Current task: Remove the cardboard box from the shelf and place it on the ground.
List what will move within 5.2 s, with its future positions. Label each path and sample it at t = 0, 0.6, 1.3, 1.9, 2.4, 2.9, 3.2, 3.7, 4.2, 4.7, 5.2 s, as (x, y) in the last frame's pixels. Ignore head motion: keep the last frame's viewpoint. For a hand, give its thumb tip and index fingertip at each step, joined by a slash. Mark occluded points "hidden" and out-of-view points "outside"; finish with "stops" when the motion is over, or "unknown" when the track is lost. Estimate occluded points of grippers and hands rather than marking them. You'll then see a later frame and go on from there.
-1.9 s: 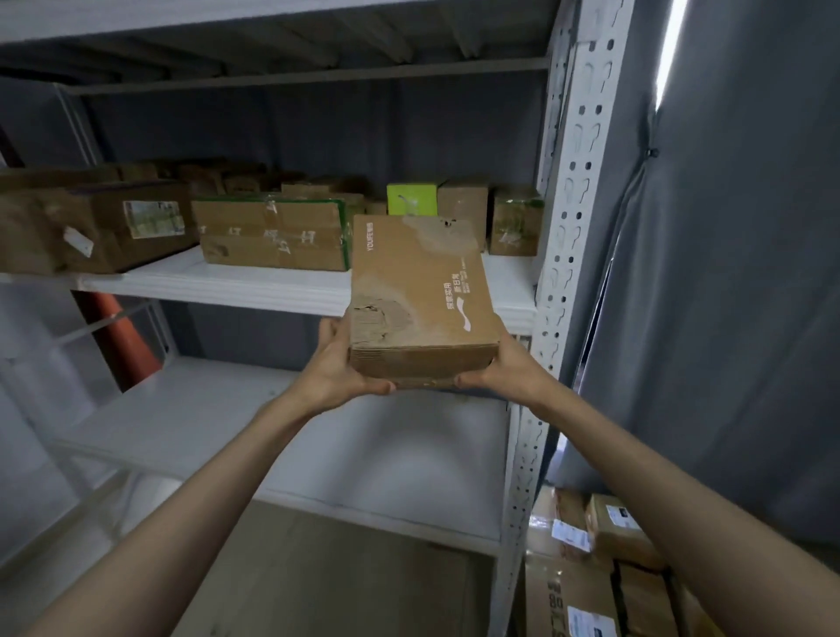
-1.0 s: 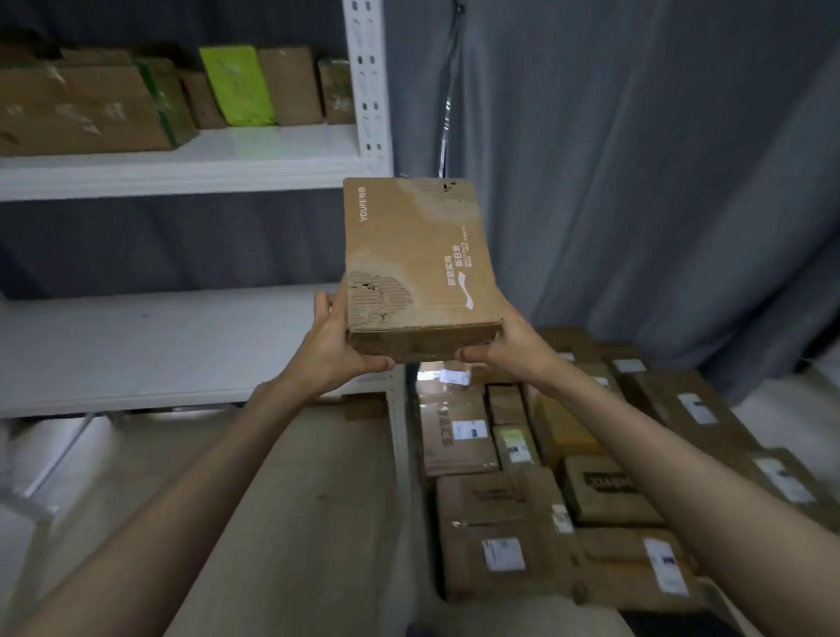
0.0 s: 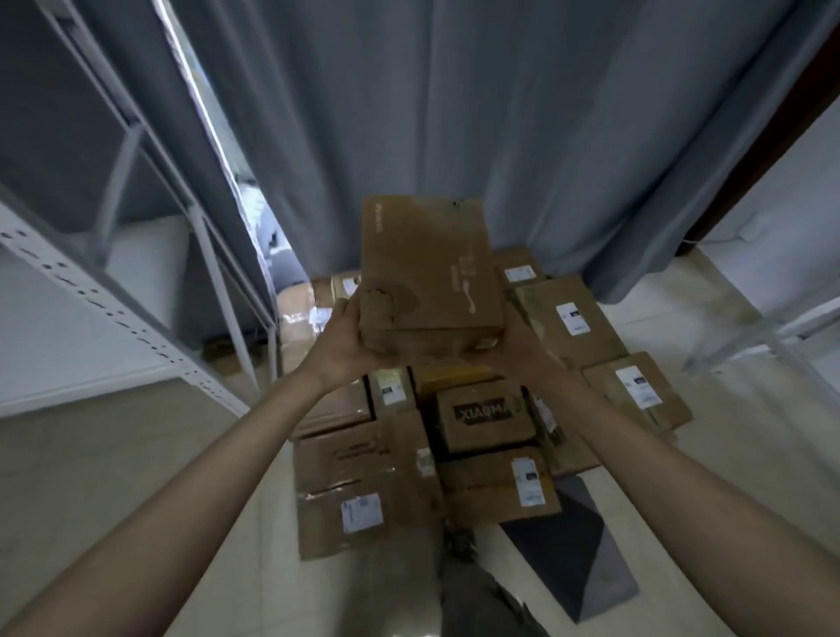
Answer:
flat brown box with white lettering: (430, 276) (475, 387) (458, 411) stops
left hand: (410, 360)/(381, 306) (466, 436)/(449, 404) (445, 455)/(436, 421) (445, 444)/(436, 414) (389, 366)/(381, 344) (134, 346)/(124, 313) outside outside outside outside outside
right hand: (461, 354)/(461, 306) (506, 431)/(508, 396) (482, 441)/(487, 425) (487, 421)/(491, 406) (445, 345)/(439, 330) (210, 302)/(188, 274) outside outside outside outside outside

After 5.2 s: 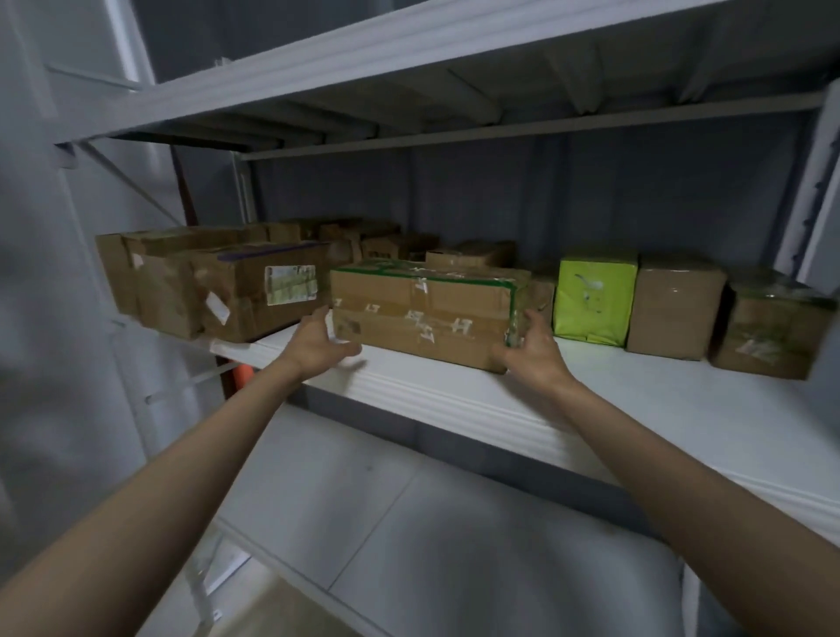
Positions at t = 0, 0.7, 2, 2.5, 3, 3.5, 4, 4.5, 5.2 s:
long box with green tree print: (427, 315) (421, 313) (526, 421) outside hidden hidden hidden hidden hidden
left hand: (362, 345)/(336, 307) (369, 332)/(350, 304) (430, 486)/(362, 406) outside/(549, 597) unknown
right hand: (490, 346)/(523, 309) (480, 342)/(524, 317) (679, 540)/(738, 440) outside unknown

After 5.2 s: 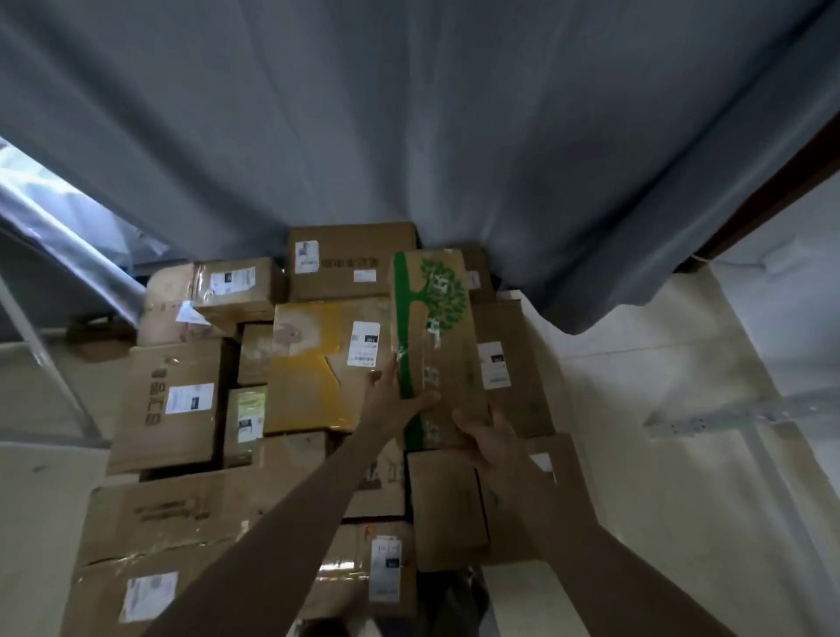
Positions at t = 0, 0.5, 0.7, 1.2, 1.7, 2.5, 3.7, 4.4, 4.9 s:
long box with green tree print: (437, 344) (429, 359) (428, 363) (422, 366) (421, 370) (415, 364) (415, 368) (387, 442) hidden
left hand: (441, 393)/(400, 350) (430, 405)/(400, 365) (427, 412)/(399, 369) (419, 420)/(391, 379) (419, 421)/(392, 379) (419, 413)/(402, 389) (406, 399)/(408, 380) (283, 415)/(280, 376) outside
right hand: (450, 416)/(460, 402) (438, 402)/(455, 402) (439, 409)/(453, 406) (436, 416)/(451, 409) (434, 420)/(448, 413) (431, 419)/(439, 395) (425, 400)/(419, 379) (303, 397)/(293, 381) outside

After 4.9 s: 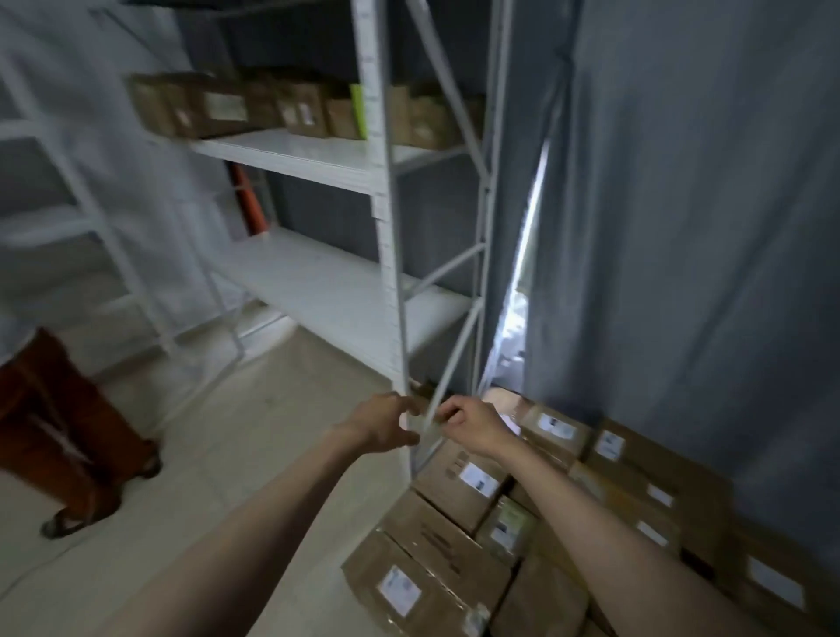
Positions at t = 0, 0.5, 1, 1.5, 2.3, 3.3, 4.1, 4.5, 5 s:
torn box with red lettering: (220, 108) (220, 108) (220, 108) (220, 108) (220, 108) (216, 108) (244, 112) (254, 119) (252, 172)
left hand: (417, 438)/(415, 410) (229, 352)/(228, 330) (179, 258)/(177, 245) (143, 205)/(142, 193) (176, 157)/(173, 144) (192, 102)/(189, 80) (226, 106)/(225, 105) (229, 114)/(228, 98) (228, 143)/(246, 147)
right hand: (444, 429)/(438, 417) (268, 336)/(261, 328) (214, 241)/(209, 232) (178, 197)/(180, 185) (199, 146)/(205, 136) (200, 109)/(225, 107) (220, 116)/(251, 93) (217, 112)/(258, 111) (180, 176)/(228, 198)

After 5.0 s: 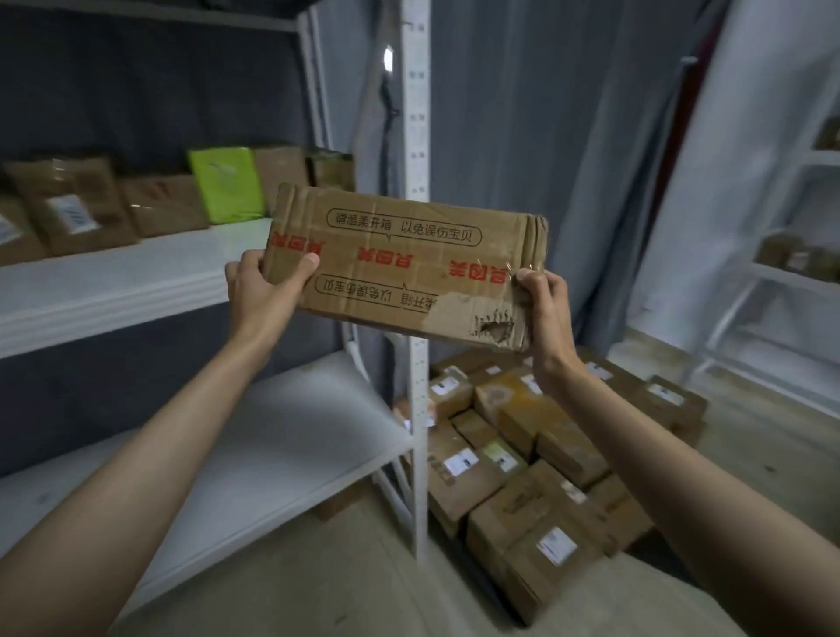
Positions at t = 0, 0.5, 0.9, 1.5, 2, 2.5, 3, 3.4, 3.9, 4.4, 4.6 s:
torn box with red lettering: (404, 267) (587, 294) (563, 320) (523, 322) (492, 344) (454, 399) (437, 410) (422, 399) (402, 402) (408, 410) (410, 415)
left hand: (312, 252)/(285, 257) (525, 277)/(499, 274) (517, 307)/(488, 302) (510, 324)/(506, 336) (507, 345)/(491, 360) (465, 405)/(457, 416) (459, 405)/(435, 427) (432, 405)/(416, 421) (403, 419)/(397, 425) (415, 430)/(399, 442) (427, 415)/(413, 424)
right hand: (520, 271)/(523, 276) (693, 299)/(685, 315) (631, 307)/(634, 328) (560, 312)/(575, 325) (510, 348)/(511, 356) (471, 390)/(474, 409) (458, 398)/(459, 411) (447, 401)/(448, 412) (419, 413)/(427, 419) (429, 425)/(439, 428) (442, 411)/(444, 412)

